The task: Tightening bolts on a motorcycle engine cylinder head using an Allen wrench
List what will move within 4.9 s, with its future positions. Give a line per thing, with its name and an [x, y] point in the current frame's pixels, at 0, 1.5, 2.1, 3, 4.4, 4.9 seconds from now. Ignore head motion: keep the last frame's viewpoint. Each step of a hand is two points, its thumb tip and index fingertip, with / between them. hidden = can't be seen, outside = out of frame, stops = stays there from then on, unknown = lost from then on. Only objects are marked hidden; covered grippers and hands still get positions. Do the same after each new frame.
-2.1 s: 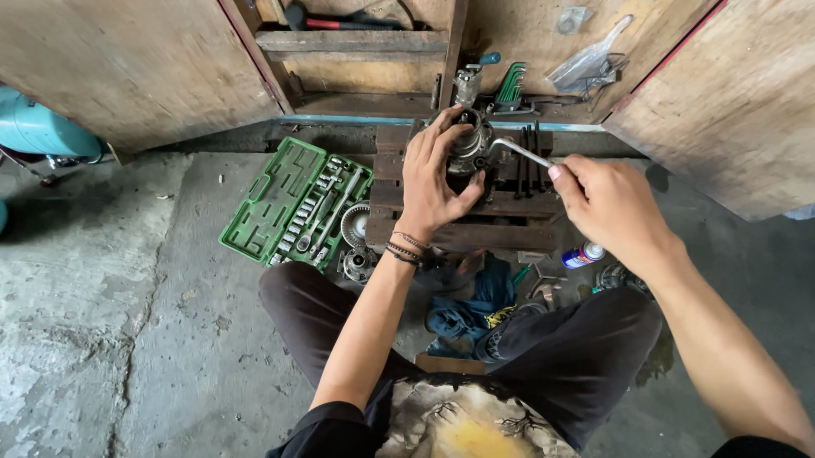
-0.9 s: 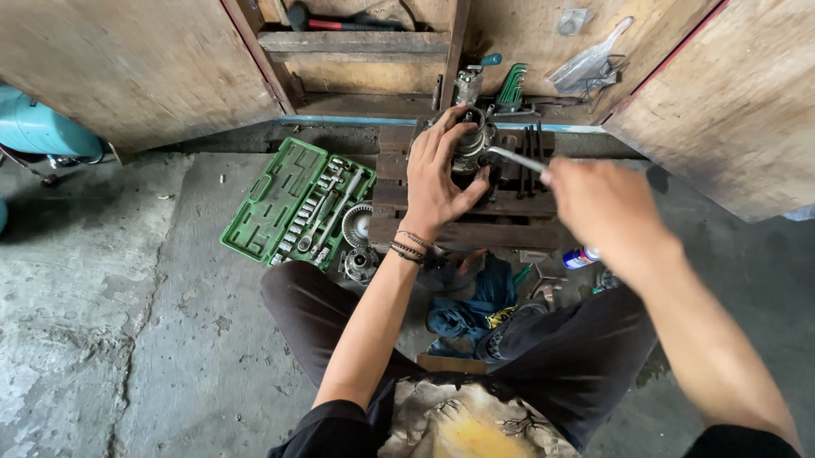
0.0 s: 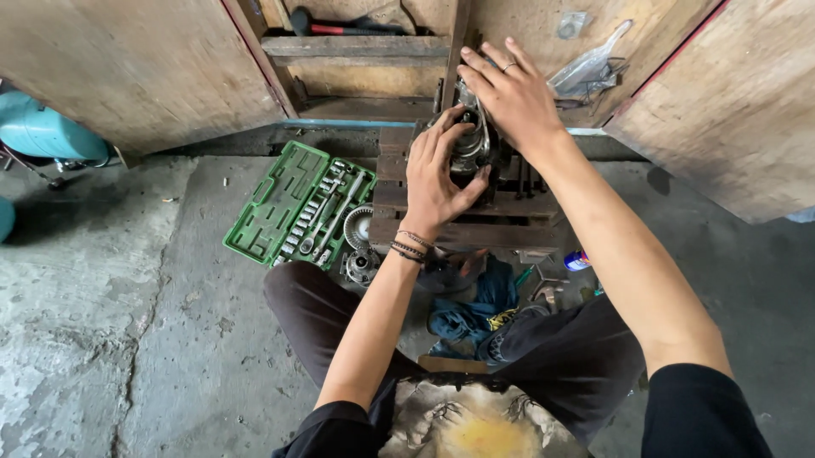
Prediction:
large silver Allen wrench: [484, 123] [532, 151] [524, 171] [508, 181] [527, 154] [495, 118]
right hand: [486, 88]/[457, 62] [569, 158]/[581, 165] [556, 182]/[562, 194] [521, 209]/[533, 231] [557, 166]/[550, 156] [507, 79]/[498, 76]

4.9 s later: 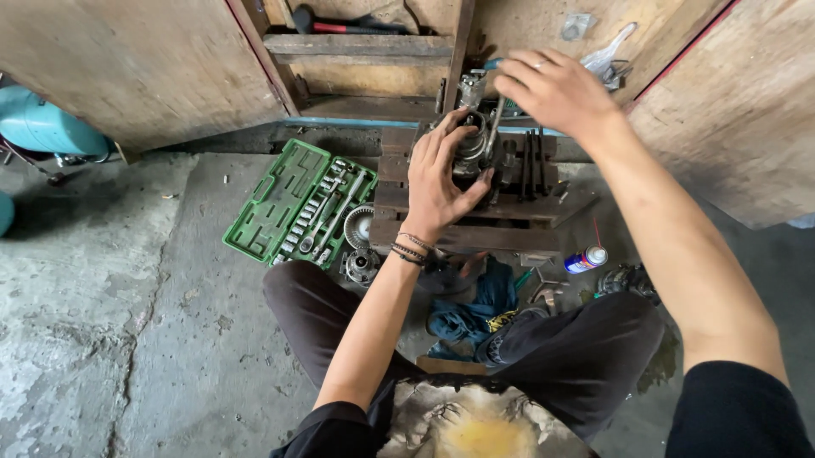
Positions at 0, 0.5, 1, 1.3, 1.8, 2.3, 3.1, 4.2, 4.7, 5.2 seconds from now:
large silver Allen wrench: [498, 114] [490, 115] [495, 67] [532, 114] [529, 166] [517, 173] [504, 181] [516, 161] [505, 157] [510, 153]
right hand: [510, 75]/[501, 72] [479, 75]/[476, 62] [508, 53]/[500, 55] [549, 151]/[571, 170] [551, 191]/[546, 187] [537, 204]/[538, 193] [516, 215]/[521, 206] [535, 174]/[508, 149] [536, 177]/[507, 156] [548, 151]/[518, 148]

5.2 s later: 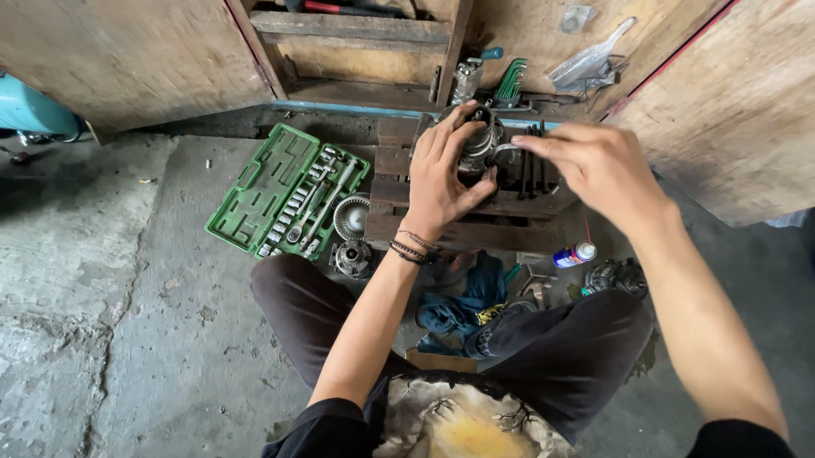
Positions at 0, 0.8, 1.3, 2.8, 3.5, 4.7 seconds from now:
large silver Allen wrench: [511, 146] [530, 130] [545, 150] [512, 178] [515, 174] [500, 134]
right hand: [550, 145]/[520, 142] [521, 85]/[531, 96] [564, 165]/[545, 131] [515, 192]/[502, 163] [519, 189]/[504, 176] [501, 112]/[500, 106]

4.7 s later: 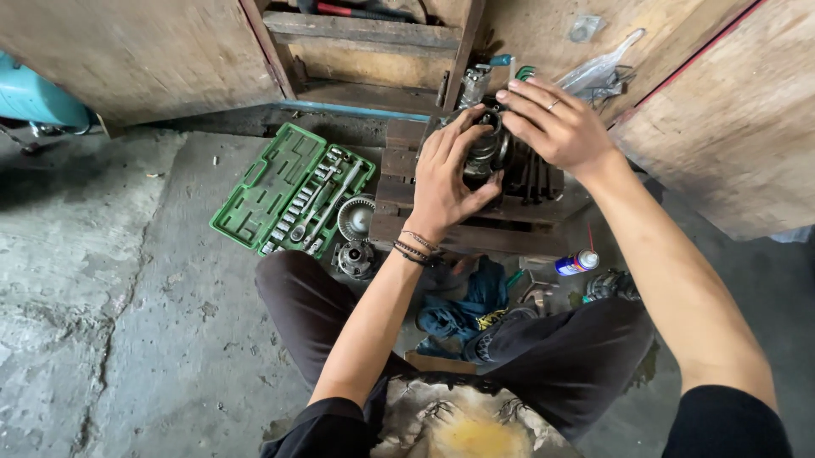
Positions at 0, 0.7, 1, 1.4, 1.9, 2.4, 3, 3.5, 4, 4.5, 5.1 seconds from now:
large silver Allen wrench: [506, 140] [546, 93] [532, 159] [525, 165] [513, 163] [513, 161] [519, 162] [524, 163] [520, 162] [517, 145] [502, 127]
right hand: [508, 118]/[507, 112] [555, 106]/[553, 105] [546, 178]/[527, 152] [540, 181]/[516, 154] [529, 185]/[510, 160] [525, 189]/[511, 154] [500, 200]/[489, 166] [541, 180]/[524, 154] [538, 180]/[519, 155] [539, 138]/[528, 134] [501, 104]/[497, 101]

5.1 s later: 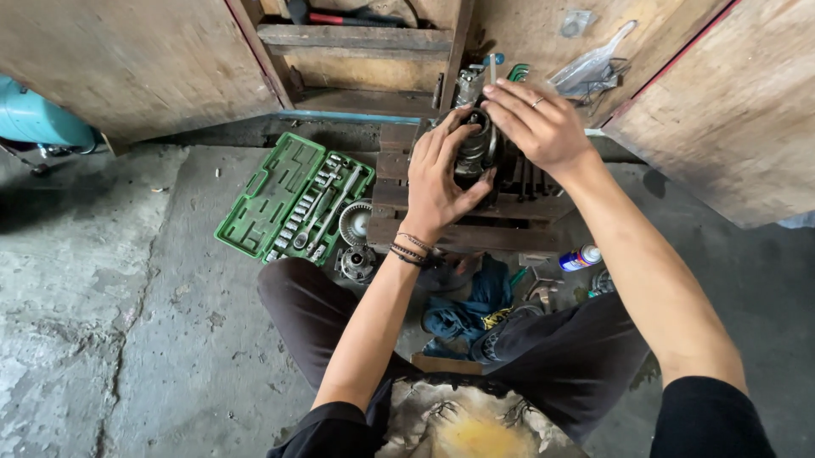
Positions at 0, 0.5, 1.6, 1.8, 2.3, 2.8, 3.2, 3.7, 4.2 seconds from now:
large silver Allen wrench: [493, 129] [526, 113] [515, 144] [507, 128] [491, 95] [488, 88] [496, 95] [545, 103] [522, 160]
right hand: [490, 106]/[486, 103] [540, 126]/[537, 121] [534, 141]/[532, 140] [515, 115]/[512, 112] [495, 110]/[480, 104] [488, 110]/[477, 94] [490, 108]/[485, 97] [544, 120]/[559, 140] [535, 172]/[526, 169]

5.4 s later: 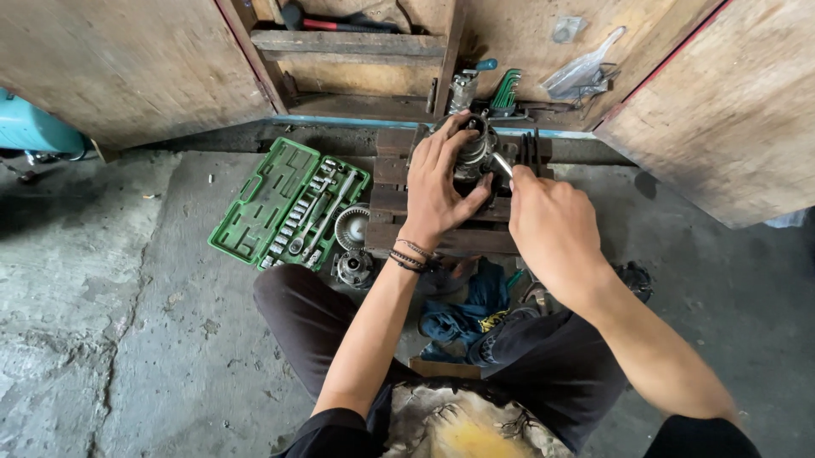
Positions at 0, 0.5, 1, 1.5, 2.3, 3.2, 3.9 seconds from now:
large silver Allen wrench: [507, 167] [504, 172] [507, 175] [510, 174] [495, 84] [526, 155] [513, 163]
right hand: [518, 186]/[515, 174] [512, 191]/[513, 184] [527, 196]/[515, 180] [523, 194]/[511, 181] [492, 110]/[487, 107] [541, 173]/[531, 161] [525, 178]/[513, 165]

